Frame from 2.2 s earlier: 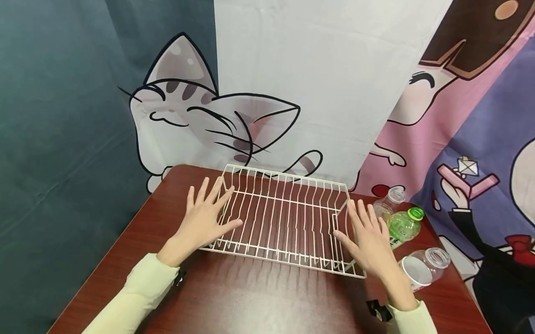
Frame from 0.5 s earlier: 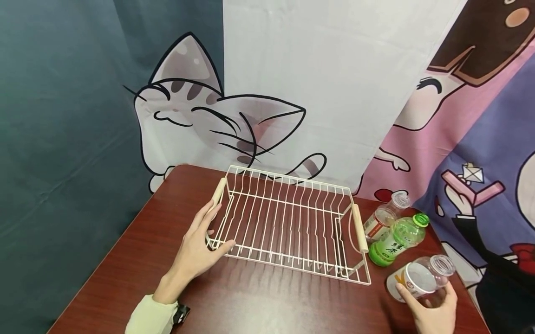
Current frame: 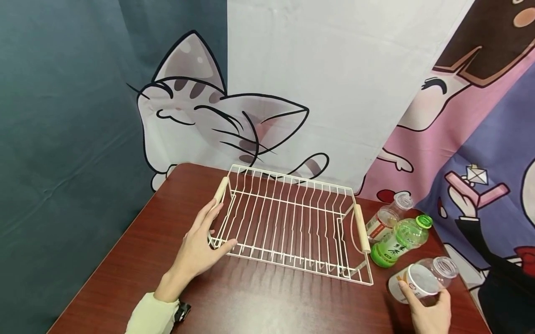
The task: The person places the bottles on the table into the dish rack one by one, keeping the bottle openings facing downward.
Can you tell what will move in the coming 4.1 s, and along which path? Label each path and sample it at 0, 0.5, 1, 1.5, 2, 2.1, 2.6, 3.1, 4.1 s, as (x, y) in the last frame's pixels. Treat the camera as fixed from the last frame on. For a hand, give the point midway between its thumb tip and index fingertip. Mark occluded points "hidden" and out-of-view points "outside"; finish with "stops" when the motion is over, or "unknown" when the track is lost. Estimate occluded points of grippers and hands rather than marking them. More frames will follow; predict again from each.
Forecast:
clear bottle with white label: (421, 279) (422, 281) (433, 278) (423, 272) (403, 261) (398, 260) (382, 254) (364, 251) (329, 249)
left hand: (228, 222) (228, 222) (228, 222) (228, 222) (228, 222) (229, 221) (228, 220) (241, 221) (299, 239)
right hand: (416, 283) (419, 286) (425, 282) (419, 275) (403, 259) (400, 259) (388, 255) (369, 253) (335, 251)

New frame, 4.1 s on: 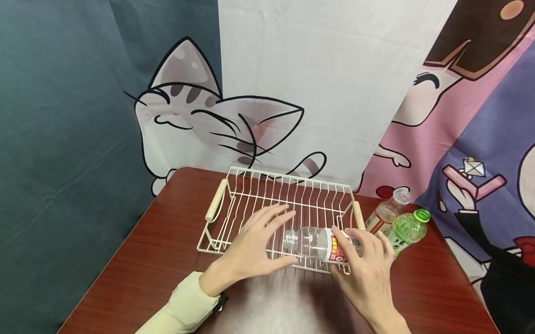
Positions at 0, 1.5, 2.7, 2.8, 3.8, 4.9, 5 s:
clear bottle with white label: (324, 244) (313, 245) (311, 234) (311, 234) (314, 232) (299, 192) (293, 185)
left hand: (297, 237) (301, 249) (298, 241) (298, 241) (246, 233) (238, 233) (238, 234)
right hand: (333, 248) (322, 246) (348, 216) (347, 215) (347, 213) (324, 163) (317, 155)

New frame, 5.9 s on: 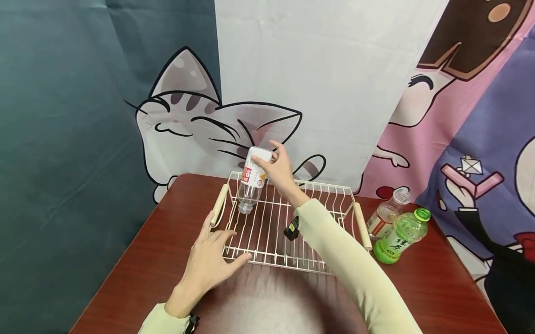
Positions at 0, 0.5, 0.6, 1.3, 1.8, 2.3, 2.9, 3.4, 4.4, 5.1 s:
clear bottle with white label: (253, 179) (250, 187) (249, 188) (246, 193) stops
right hand: (261, 148) (253, 158) (252, 160) (246, 166) (245, 169) (244, 169) (254, 162) (261, 155) (320, 161) (433, 201)

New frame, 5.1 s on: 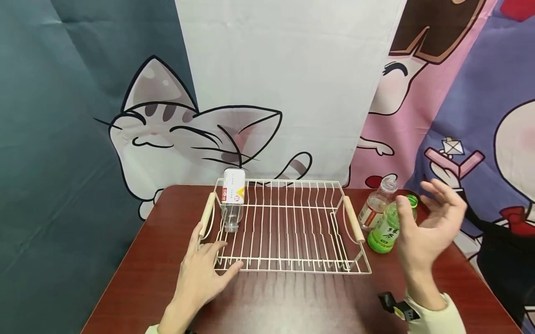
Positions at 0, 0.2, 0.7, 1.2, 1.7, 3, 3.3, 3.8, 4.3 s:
green tea bottle: (390, 225) (390, 225) (390, 225) (392, 225) (393, 225) (370, 216) (353, 219) (335, 224) (315, 231)
left hand: (231, 256) (231, 256) (231, 257) (231, 257) (231, 257) (232, 255) (231, 255) (244, 245) (279, 241)
right hand: (417, 188) (432, 198) (410, 215) (393, 225) (389, 225) (373, 217) (360, 219) (347, 218) (324, 226)

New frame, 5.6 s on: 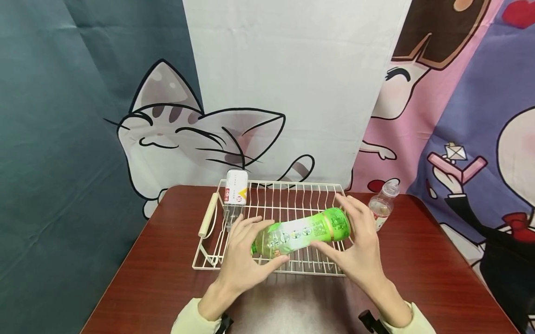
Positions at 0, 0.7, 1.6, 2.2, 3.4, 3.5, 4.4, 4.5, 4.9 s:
green tea bottle: (301, 233) (302, 232) (301, 229) (305, 227) (289, 181) (286, 179) (266, 192) (265, 194) (262, 197)
left hand: (281, 242) (283, 244) (229, 236) (222, 242) stops
right hand: (324, 218) (342, 206) (341, 204) (346, 202) (312, 149) (306, 145) (269, 157) (266, 159) (261, 161)

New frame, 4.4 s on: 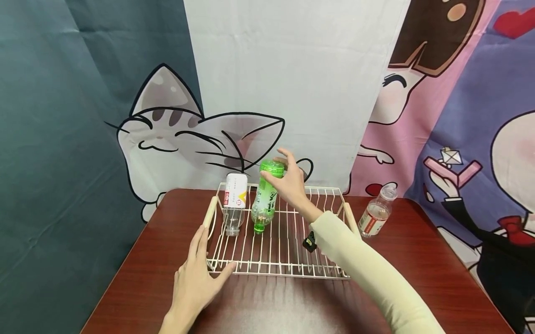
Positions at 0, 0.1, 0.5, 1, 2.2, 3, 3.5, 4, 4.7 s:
right hand: (269, 160) (266, 162) (261, 164) (258, 165) (257, 172) (273, 151) (289, 160) (315, 172) (385, 185)

